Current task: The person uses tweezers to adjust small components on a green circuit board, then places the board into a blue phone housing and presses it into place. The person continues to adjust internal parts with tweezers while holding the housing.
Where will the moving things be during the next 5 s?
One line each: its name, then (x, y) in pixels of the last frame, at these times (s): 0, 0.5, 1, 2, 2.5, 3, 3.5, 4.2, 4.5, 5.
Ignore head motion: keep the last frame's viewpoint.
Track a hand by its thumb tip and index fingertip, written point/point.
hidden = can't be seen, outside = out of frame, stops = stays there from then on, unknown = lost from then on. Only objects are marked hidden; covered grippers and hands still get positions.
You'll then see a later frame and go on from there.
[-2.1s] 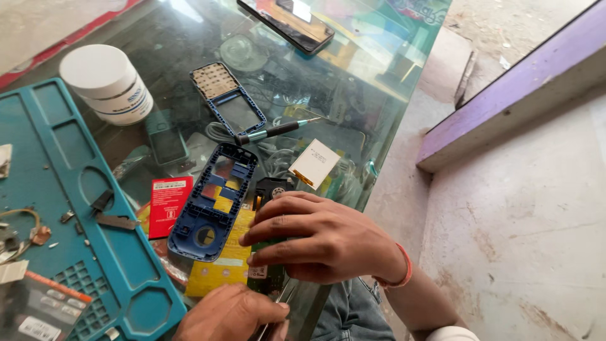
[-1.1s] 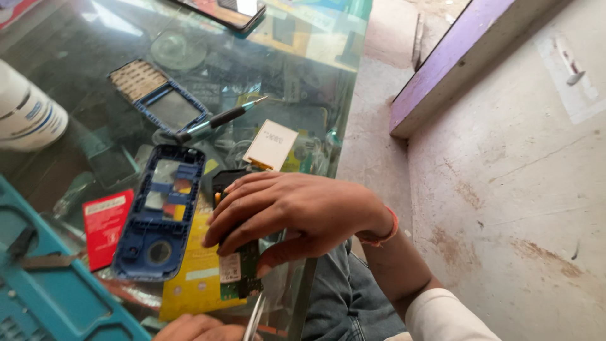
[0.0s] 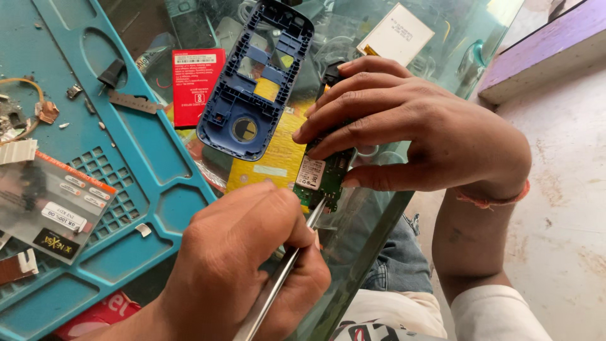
metal tweezers: (281, 273) (288, 269) (292, 269) (294, 271) (304, 275) (304, 295) (301, 293) (300, 276) (299, 282) (297, 290)
left hand: (309, 246)/(292, 244) (306, 252)/(292, 248) (309, 252)/(290, 252) (314, 253)/(302, 249) (317, 248)/(315, 240) (318, 258)/(321, 241) (315, 257)/(318, 241) (316, 248)/(306, 245) (316, 249)/(309, 246) (312, 253)/(312, 242)
right hand: (351, 182)/(319, 158) (349, 185)/(318, 160) (349, 186)/(317, 159) (346, 187)/(317, 159) (347, 189)/(316, 160) (348, 191)/(318, 178) (361, 207)/(341, 200) (359, 206)/(346, 190) stops

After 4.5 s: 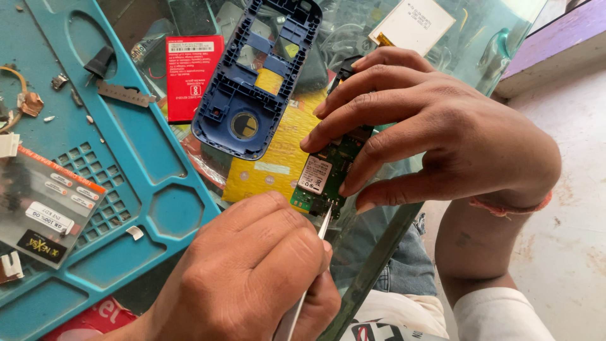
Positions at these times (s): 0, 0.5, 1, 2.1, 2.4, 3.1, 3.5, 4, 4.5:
metal tweezers: (301, 296) (300, 304) (302, 300) (326, 231) (326, 231) (295, 286) (297, 289) (319, 227) (319, 231)
left hand: (320, 257)/(313, 256) (316, 262)/(316, 252) (321, 258)/(312, 255) (327, 288)/(311, 275) (322, 281)/(315, 266) (310, 254)/(298, 254) (313, 257)/(306, 249) (310, 269)/(306, 260) (315, 281)/(306, 263)
right hand: (365, 211)/(353, 192) (364, 213)/(353, 195) (370, 217)/(346, 203) (366, 212)/(343, 203) (363, 211)/(343, 202) (360, 204)/(333, 192) (360, 201)/(338, 189) (357, 197)/(329, 179) (356, 198)/(332, 180)

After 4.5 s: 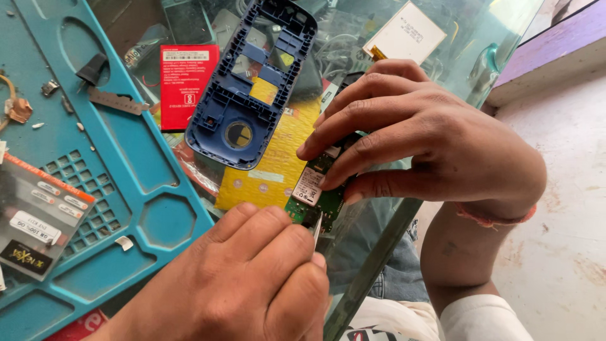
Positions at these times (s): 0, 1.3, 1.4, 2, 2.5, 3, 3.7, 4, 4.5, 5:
metal tweezers: (316, 237) (307, 234) (312, 223) (287, 222) (287, 222) (282, 211) (287, 200) (288, 199) hidden hidden
green circuit board: (334, 159) (335, 159) (335, 159) (327, 154) (326, 154) (328, 149) (332, 147) stops
left hand: (311, 287)/(303, 269) (305, 309)/(299, 243) (319, 302)/(296, 236) (271, 265)/(254, 217) (261, 255)/(256, 221) (254, 231)/(247, 206) (267, 229)/(261, 189) (269, 234)/(266, 189) (277, 243)/(280, 196) (279, 241)/(278, 194)
right hand: (354, 204)/(330, 186) (365, 198)/(326, 210) (365, 199)/(326, 209) (343, 208)/(323, 187) (342, 207)/(324, 187) (333, 206)/(323, 178) (327, 203)/(319, 173) (327, 203)/(321, 174) (327, 202)/(323, 173) (329, 203)/(325, 177)

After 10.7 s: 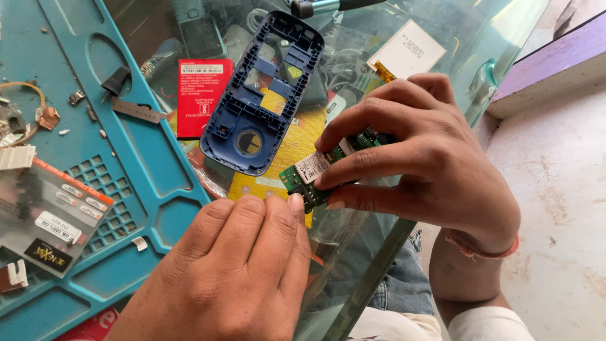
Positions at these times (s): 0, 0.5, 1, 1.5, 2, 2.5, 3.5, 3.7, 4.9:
green circuit board: (342, 154) (345, 159) (345, 161) (347, 164) (347, 164) (344, 165) stops
left hand: (290, 243)/(287, 210) (280, 245)/(289, 209) (280, 248)/(291, 211) (282, 251)/(295, 211) (284, 255)/(298, 213) stops
right hand: (332, 212)/(326, 183) (333, 213)/(325, 191) (334, 214)/(326, 195) (334, 218)/(325, 197) (334, 218)/(325, 197) (335, 219)/(326, 198) (333, 221)/(324, 201) stops

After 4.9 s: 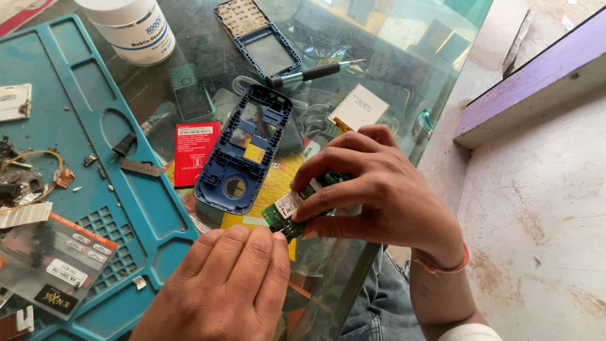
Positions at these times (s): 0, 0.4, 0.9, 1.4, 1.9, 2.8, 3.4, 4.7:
right hand: (307, 239)/(298, 222) (307, 238)/(298, 221) (307, 238)/(298, 221) (308, 239)/(299, 222) (307, 240)/(299, 222) (306, 241)/(297, 220) (307, 242)/(297, 222) (313, 237)/(307, 214)

